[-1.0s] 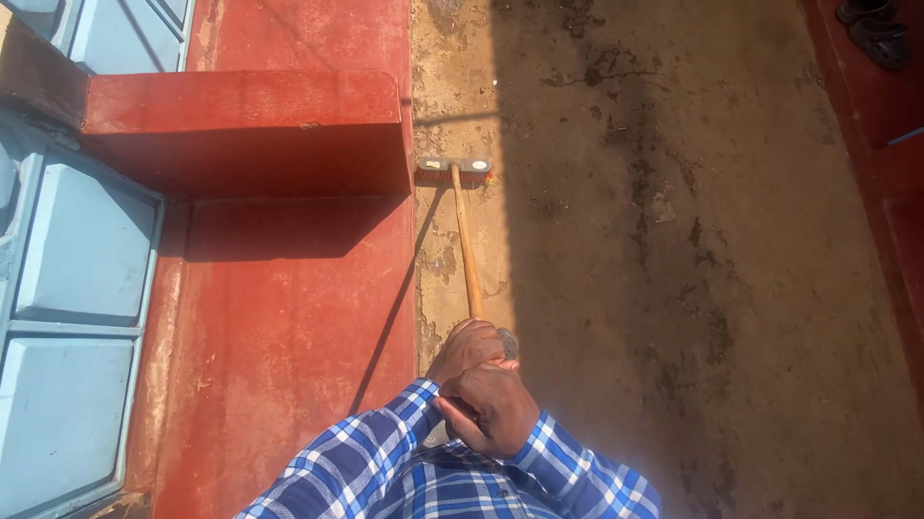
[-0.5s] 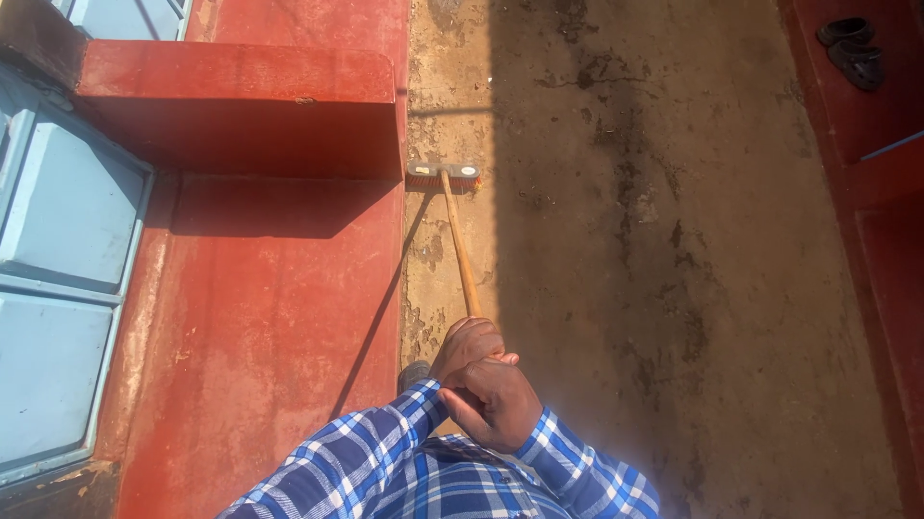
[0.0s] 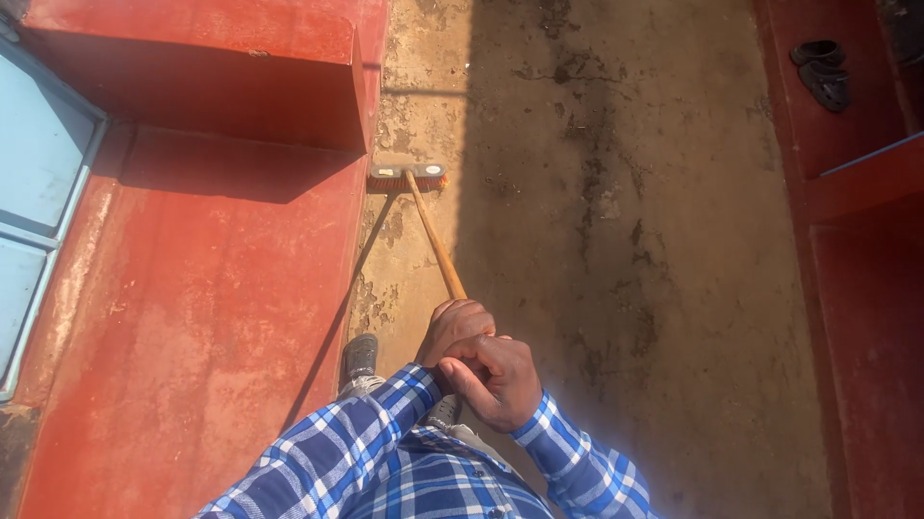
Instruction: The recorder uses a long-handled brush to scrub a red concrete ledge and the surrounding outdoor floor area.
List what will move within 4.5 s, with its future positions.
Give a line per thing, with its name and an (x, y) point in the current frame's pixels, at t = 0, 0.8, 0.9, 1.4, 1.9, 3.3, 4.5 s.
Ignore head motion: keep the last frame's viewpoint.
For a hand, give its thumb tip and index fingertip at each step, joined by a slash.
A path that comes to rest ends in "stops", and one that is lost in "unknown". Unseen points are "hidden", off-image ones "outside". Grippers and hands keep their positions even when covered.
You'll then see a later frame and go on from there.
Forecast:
long wooden-handled scrub brush: (435, 242) (447, 284) (445, 290) (440, 295) (433, 258) (408, 98) (431, 16)
left hand: (507, 345)/(480, 337) (507, 378)/(475, 378) (504, 383)/(471, 384) (493, 408)/(462, 411) (491, 360)/(466, 364) (440, 208)/(426, 207) (460, 128)/(450, 125)
right hand: (445, 366)/(451, 361) (454, 430)/(457, 427) (441, 446)/(448, 438) (416, 510)/(427, 485) (428, 415)/(438, 408) (373, 209)/(379, 207) (406, 106)/(409, 103)

